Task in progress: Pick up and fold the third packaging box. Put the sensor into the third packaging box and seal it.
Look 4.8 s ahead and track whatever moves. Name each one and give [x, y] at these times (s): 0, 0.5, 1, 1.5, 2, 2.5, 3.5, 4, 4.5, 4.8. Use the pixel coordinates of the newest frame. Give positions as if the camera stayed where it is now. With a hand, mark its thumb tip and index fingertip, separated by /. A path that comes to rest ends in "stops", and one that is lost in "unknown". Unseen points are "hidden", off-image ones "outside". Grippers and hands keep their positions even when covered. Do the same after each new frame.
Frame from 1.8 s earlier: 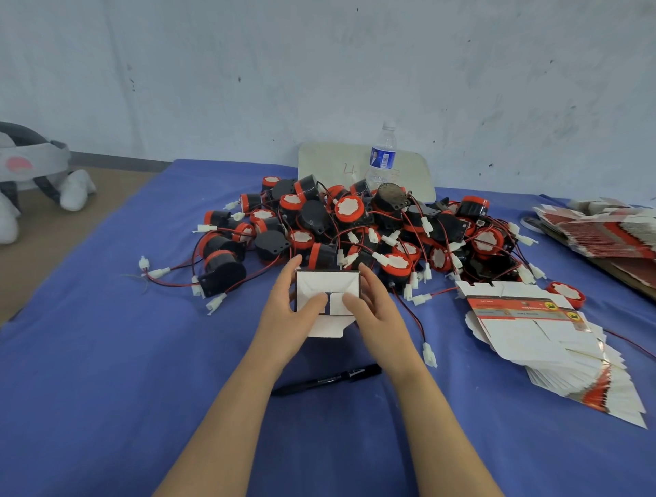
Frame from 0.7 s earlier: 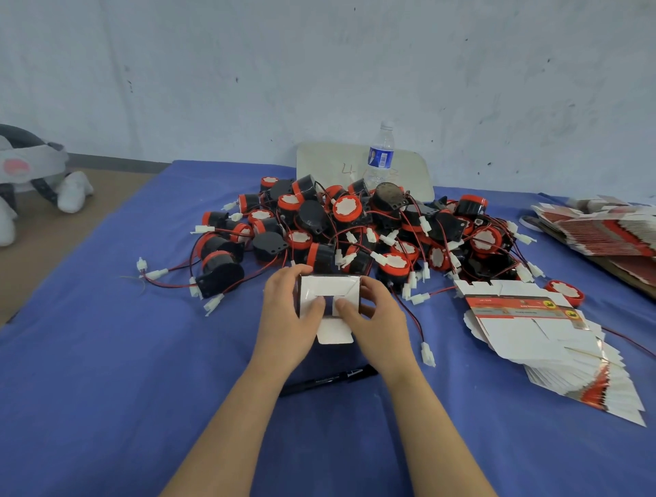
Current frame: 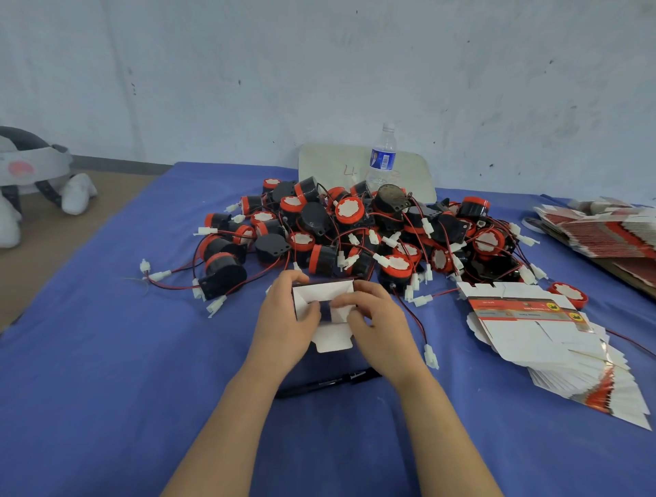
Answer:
red and white packaging box: [327, 307] [332, 300] [339, 305] [330, 289] [339, 287] [334, 297] [327, 318] [319, 313] [319, 299] [329, 312]
left hand: [313, 300]/[312, 280] [313, 284]/[317, 271] [328, 304]/[325, 274] [338, 295]/[306, 243] [330, 284]/[338, 273] [332, 279]/[326, 276] [277, 302]/[283, 288] [293, 301]/[286, 285] [297, 295]/[298, 281] [294, 296]/[299, 278]
right hand: [350, 307]/[328, 306] [337, 295]/[346, 297] [343, 302]/[344, 284] [347, 288]/[344, 267] [345, 302]/[353, 252] [327, 302]/[350, 269] [372, 308]/[362, 310] [337, 298]/[326, 291] [305, 327]/[313, 329] [360, 258]/[358, 238]

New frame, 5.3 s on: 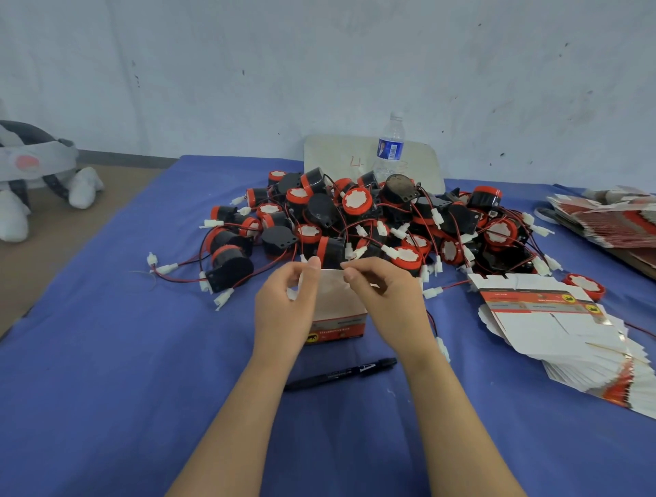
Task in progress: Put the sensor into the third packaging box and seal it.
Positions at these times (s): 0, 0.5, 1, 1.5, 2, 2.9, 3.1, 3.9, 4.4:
red and white packaging box: [336, 312] [339, 318] [338, 318] [336, 320] [334, 327] [345, 300] [341, 301] [354, 304] [343, 308]
black and red wired sensor: [405, 260] [405, 260] [405, 260] [405, 260] [405, 260] [406, 262] [401, 261] [390, 225] [357, 230]
left hand: [315, 256]/[324, 274] [320, 268]/[326, 269] [335, 274]/[332, 265] [297, 286]/[310, 274] [300, 286]/[296, 265] [319, 296]/[302, 259] [312, 295]/[283, 250] [318, 292]/[299, 258] [326, 251]/[309, 234]
right hand: [347, 269]/[339, 265] [350, 277]/[346, 273] [352, 268]/[348, 267] [356, 259]/[370, 266] [342, 293]/[342, 307] [408, 296]/[408, 300] [430, 252]/[419, 251] [438, 250]/[428, 244] [406, 241]/[401, 239]

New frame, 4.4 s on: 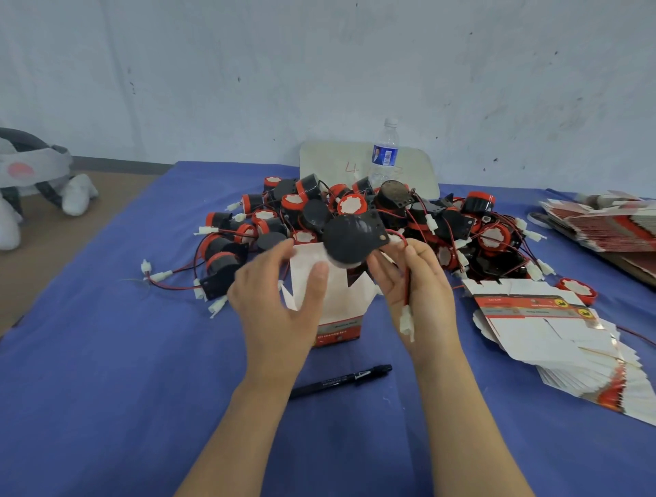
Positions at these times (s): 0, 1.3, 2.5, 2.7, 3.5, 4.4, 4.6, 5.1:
black and red wired sensor: [350, 239] [317, 267] [315, 270] [315, 269] [321, 271] [317, 267] stops
left hand: [319, 259]/[303, 241] [328, 283]/[314, 246] [326, 285]/[303, 253] [322, 286]/[303, 252] [332, 288]/[311, 254] [331, 283]/[305, 256] [332, 278]/[303, 252] [323, 286]/[307, 247]
right hand: [400, 247]/[395, 245] [315, 277]/[332, 251] [374, 253]/[367, 257] [322, 271]/[328, 256] [359, 258]/[350, 255] [394, 253]/[380, 262] [429, 263]/[420, 287] [364, 257]/[371, 229]

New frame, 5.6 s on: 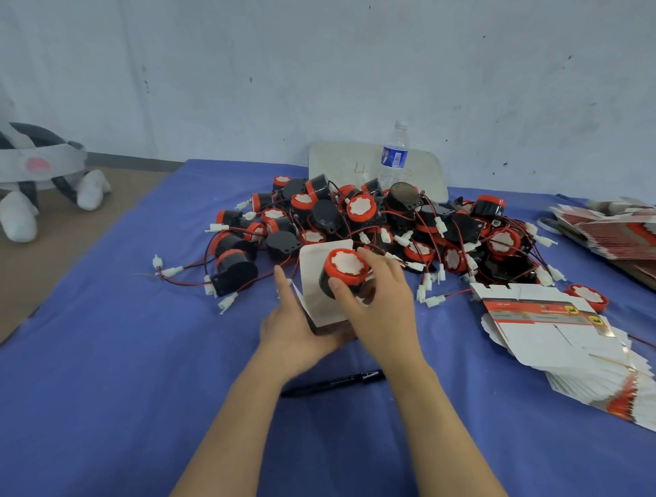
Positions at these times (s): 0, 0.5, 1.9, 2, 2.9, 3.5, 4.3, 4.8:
red and white packaging box: [326, 305] [328, 304] [342, 311] stops
black and red wired sensor: [344, 273] [332, 303] [332, 306] [333, 306] stops
left hand: [360, 332]/[278, 261] [348, 329]/[324, 288] [334, 301]/[331, 288] stops
right hand: [333, 281]/[353, 245] [323, 296]/[333, 291] [363, 283]/[345, 275] [352, 284]/[346, 272] [359, 277]/[346, 279] [370, 278]/[370, 277] [378, 280]/[375, 286] [368, 285]/[359, 280]

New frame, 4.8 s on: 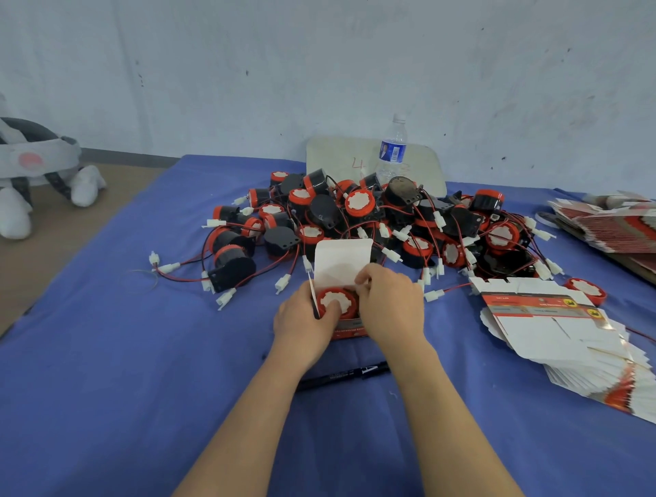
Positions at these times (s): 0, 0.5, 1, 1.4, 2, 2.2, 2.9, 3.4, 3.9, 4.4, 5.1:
red and white packaging box: [342, 307] [340, 307] [340, 306] [347, 305] [344, 306] [344, 310] [344, 312] [341, 311] [342, 309] [339, 311] outside
left hand: [336, 297]/[331, 284] [336, 296]/[334, 283] [336, 297]/[332, 280] [343, 294]/[324, 283] [324, 293]/[328, 263] [318, 301]/[336, 287] [332, 296]/[344, 293] [325, 297]/[338, 281] [332, 293]/[306, 261] [316, 286]/[308, 273] outside
right hand: [367, 280]/[358, 275] [356, 295]/[349, 295] [361, 285]/[348, 282] [385, 267]/[368, 280] [357, 296]/[369, 240] [352, 310]/[346, 286] [350, 309]/[347, 283] [352, 312]/[342, 287] [357, 297]/[360, 275] [360, 290]/[349, 291] unknown

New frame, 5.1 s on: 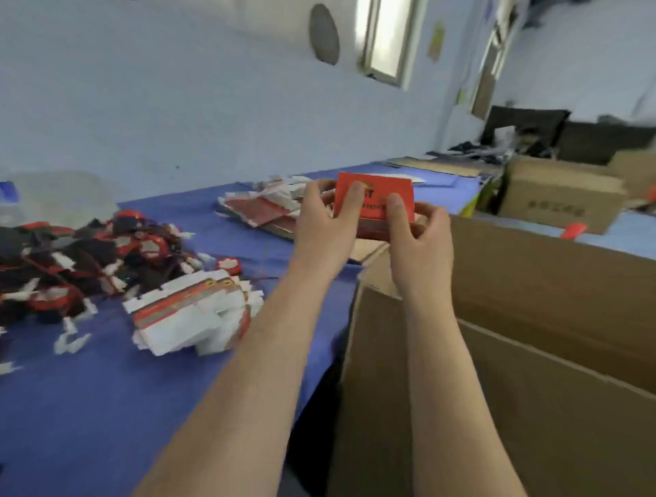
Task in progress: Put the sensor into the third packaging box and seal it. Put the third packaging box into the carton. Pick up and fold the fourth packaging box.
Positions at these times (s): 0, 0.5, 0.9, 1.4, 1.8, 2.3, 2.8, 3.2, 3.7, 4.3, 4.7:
red and white packaging box: [184, 310] [184, 310] [184, 310] [179, 305] [163, 308] outside outside outside outside outside outside
left hand: [359, 182]/[344, 181] [414, 238]/[430, 234] [50, 307]/[62, 295] [63, 346]/[62, 351] [114, 316]/[133, 324] outside outside outside outside outside outside
right hand: [393, 191]/[403, 200] [454, 245]/[457, 227] [55, 323]/[66, 302] [145, 346]/[157, 320] [125, 322]/[130, 313] outside outside outside outside outside outside

